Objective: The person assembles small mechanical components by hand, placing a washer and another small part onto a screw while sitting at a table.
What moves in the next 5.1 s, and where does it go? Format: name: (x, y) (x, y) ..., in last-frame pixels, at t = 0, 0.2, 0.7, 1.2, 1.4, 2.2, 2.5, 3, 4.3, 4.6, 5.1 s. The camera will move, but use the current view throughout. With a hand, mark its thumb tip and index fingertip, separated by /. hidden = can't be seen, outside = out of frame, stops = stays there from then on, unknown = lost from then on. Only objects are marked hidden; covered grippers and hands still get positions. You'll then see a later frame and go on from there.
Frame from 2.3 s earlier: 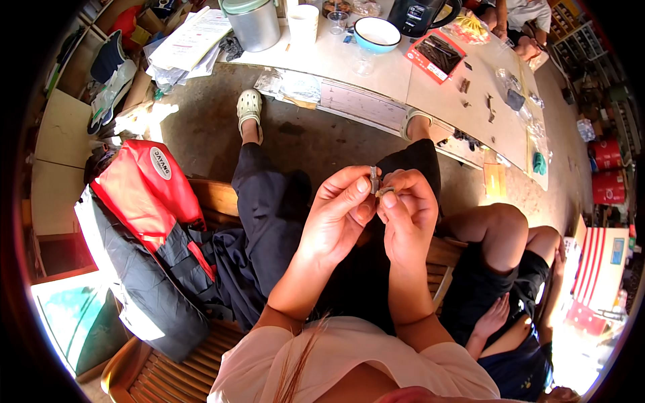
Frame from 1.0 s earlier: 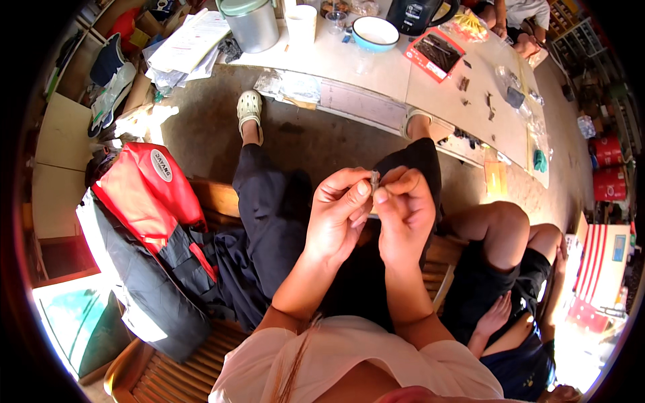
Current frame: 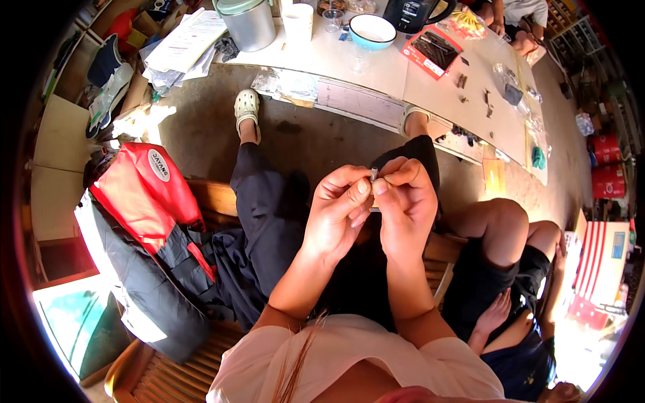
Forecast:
small folded brown sandpaper piece: hidden hidden (374, 185) hidden hidden hidden hidden hidden (384, 175) (384, 185) (380, 188)
left hand: (363, 181)/(369, 172) (361, 180)/(368, 171) (357, 180)/(365, 172) (346, 172)/(359, 162) (350, 172)/(362, 163) (360, 178)/(368, 170) (360, 176)/(369, 168) (360, 175)/(367, 167) (351, 170)/(365, 164) (352, 170)/(364, 161) (359, 176)/(366, 168)
right hand: (377, 184)/(388, 186) (375, 184)/(384, 185) (370, 190)/(380, 190) (370, 192)/(382, 188) (374, 188)/(382, 182) (376, 180)/(387, 179) (377, 178)/(388, 177) (375, 179)/(388, 176) (382, 187)/(394, 171) (384, 188)/(393, 182) (383, 188)/(388, 186)

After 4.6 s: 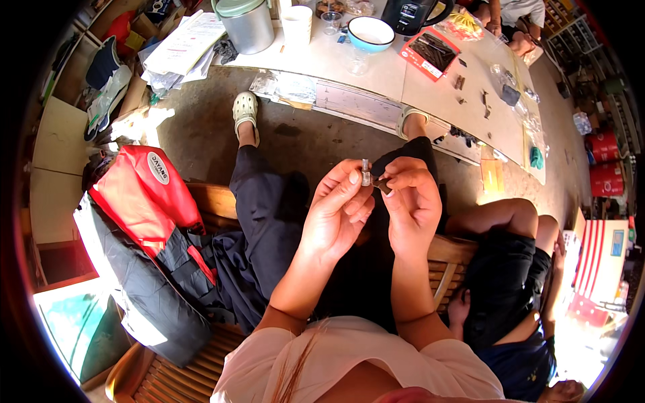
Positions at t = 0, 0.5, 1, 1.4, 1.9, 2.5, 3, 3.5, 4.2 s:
left hand: (352, 173)/(363, 164) (358, 178)/(366, 170) (364, 179)/(371, 170) (364, 175)/(369, 165) (367, 171)/(365, 161) (365, 175)/(360, 165) stops
right hand: (383, 190)/(392, 183) (382, 190)/(387, 187) (388, 193)/(393, 184) (379, 191)/(386, 181) (372, 192)/(379, 185) (368, 195)/(375, 188) (388, 195)/(378, 189) (384, 194)/(379, 191) (381, 191)/(388, 185)

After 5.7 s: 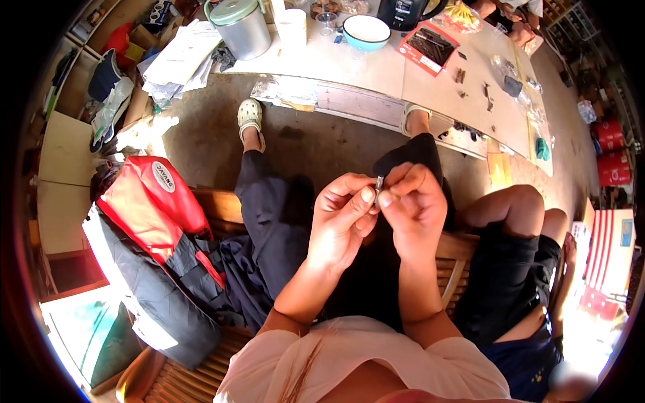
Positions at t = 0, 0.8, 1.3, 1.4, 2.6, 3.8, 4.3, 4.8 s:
small folded brown sandpaper piece: hidden hidden hidden hidden hidden hidden (412, 184) (393, 186)
left hand: (365, 191)/(370, 182) (363, 191)/(369, 182) (364, 187)/(372, 181) (364, 187)/(372, 181) (364, 186)/(372, 179) (369, 183)/(377, 177) (365, 184)/(380, 172) (363, 179)/(380, 170)
right hand: (382, 195)/(397, 193) (377, 198)/(392, 195) (381, 190)/(398, 189) (380, 190)/(397, 189) (378, 193)/(391, 190) (384, 186)/(399, 184) (426, 184)/(410, 174) (401, 187)/(402, 178)

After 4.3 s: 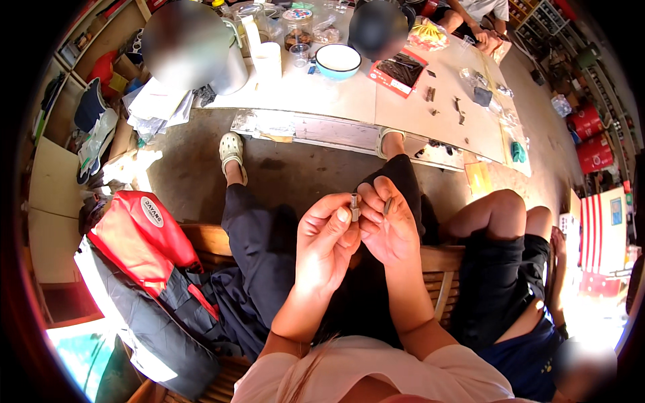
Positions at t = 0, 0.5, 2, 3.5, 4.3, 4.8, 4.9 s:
small folded brown sandpaper piece: (387, 206) (370, 209) (372, 215) (371, 213) (367, 206) (374, 208) (375, 208)
right hand: (400, 204)/(385, 196) (377, 209)/(378, 200) (364, 221)/(375, 217) (371, 217)/(376, 208) (366, 215)/(374, 210) (371, 213)/(380, 207) (372, 212)/(380, 206)

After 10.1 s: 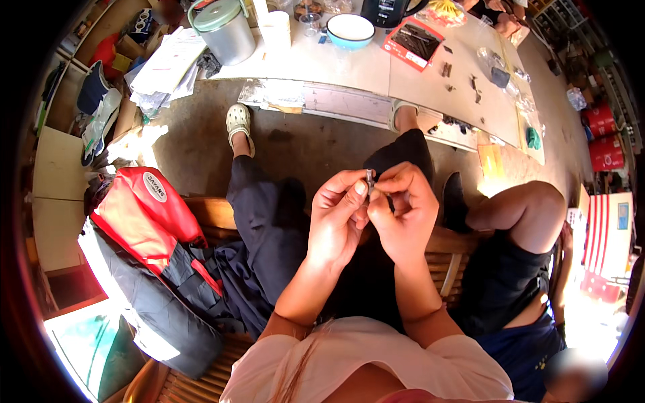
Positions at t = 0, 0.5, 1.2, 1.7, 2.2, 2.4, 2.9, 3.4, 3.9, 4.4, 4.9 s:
right hand: (375, 189)/(384, 187) (388, 197)/(400, 190) (386, 191)/(397, 185) (377, 193)/(389, 189) (373, 189)/(386, 185) (375, 187)/(388, 185) (387, 191)/(398, 186) (374, 189)/(388, 185) (372, 188)/(386, 187) stops

